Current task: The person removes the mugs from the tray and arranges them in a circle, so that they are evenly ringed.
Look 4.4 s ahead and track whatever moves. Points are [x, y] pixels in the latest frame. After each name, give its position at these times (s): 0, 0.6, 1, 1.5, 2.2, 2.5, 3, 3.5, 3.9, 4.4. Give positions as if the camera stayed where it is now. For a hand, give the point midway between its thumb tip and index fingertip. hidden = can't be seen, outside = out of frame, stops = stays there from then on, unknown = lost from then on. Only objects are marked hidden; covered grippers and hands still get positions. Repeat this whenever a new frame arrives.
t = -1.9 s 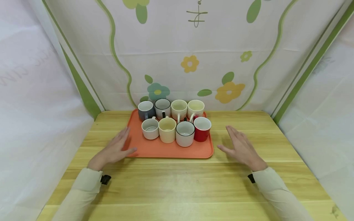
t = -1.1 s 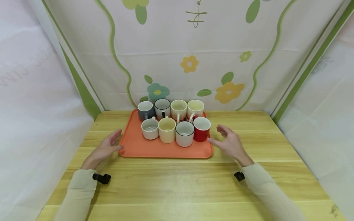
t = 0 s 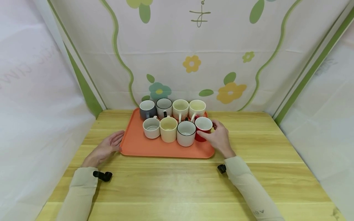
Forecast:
red mug: [203, 129] [203, 129] [204, 129] [208, 128] [223, 124] [226, 124] stops
right hand: [203, 127] [204, 125] [205, 124] [210, 121] [226, 118] [229, 119] [230, 117] [231, 120] [233, 121] [229, 114]

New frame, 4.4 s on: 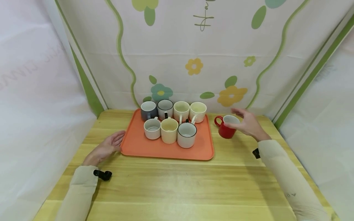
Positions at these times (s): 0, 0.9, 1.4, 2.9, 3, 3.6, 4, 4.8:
white mug with black rim: [186, 135] [186, 135] [186, 135] [192, 137] [195, 137] [230, 141] [256, 134] [256, 122]
right hand: [229, 117] [196, 127] [188, 130] [191, 133] [194, 133] [232, 137] [258, 130] [257, 119]

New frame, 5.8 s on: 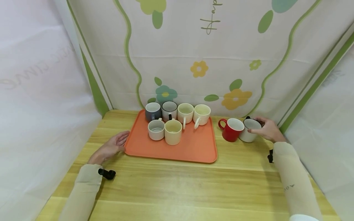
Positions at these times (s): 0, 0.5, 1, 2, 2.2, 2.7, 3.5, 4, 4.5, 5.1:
tall pale yellow mug: [173, 132] [173, 132] [173, 132] [173, 132] [173, 132] [173, 132] [173, 135] [186, 140] [219, 146] [259, 151]
right hand: [251, 126] [251, 124] [248, 118] [184, 125] [178, 126] [172, 129] [172, 131] [185, 135] [220, 141] [264, 145]

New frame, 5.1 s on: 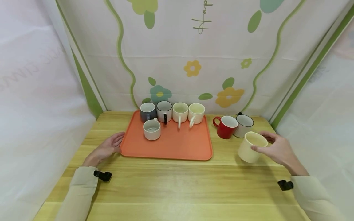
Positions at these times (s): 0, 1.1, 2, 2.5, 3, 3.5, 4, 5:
tall pale yellow mug: [252, 147] [265, 130] [261, 130] stops
right hand: [256, 141] [270, 126] [265, 126] [267, 123] [251, 117] [214, 117] [174, 123] [150, 129]

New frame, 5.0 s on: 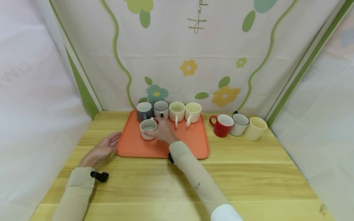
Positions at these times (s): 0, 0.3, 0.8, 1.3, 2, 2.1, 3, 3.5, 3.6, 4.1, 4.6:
short off-white mug: [148, 130] [148, 130] [152, 132] [177, 134] [258, 136] [263, 137] [269, 142] stops
right hand: [147, 129] [146, 129] [149, 130] [175, 133] [261, 135] [265, 136] [275, 140] [273, 140] [274, 140] [260, 123] [212, 121]

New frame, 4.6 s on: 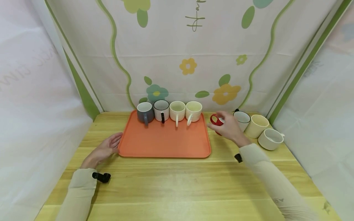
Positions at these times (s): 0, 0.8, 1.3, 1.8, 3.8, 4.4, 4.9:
cream mug with large handle: [194, 111] [194, 111] [194, 110] [196, 112] hidden hidden [275, 154]
right hand: [212, 120] [191, 117] [188, 118] [197, 118] unknown

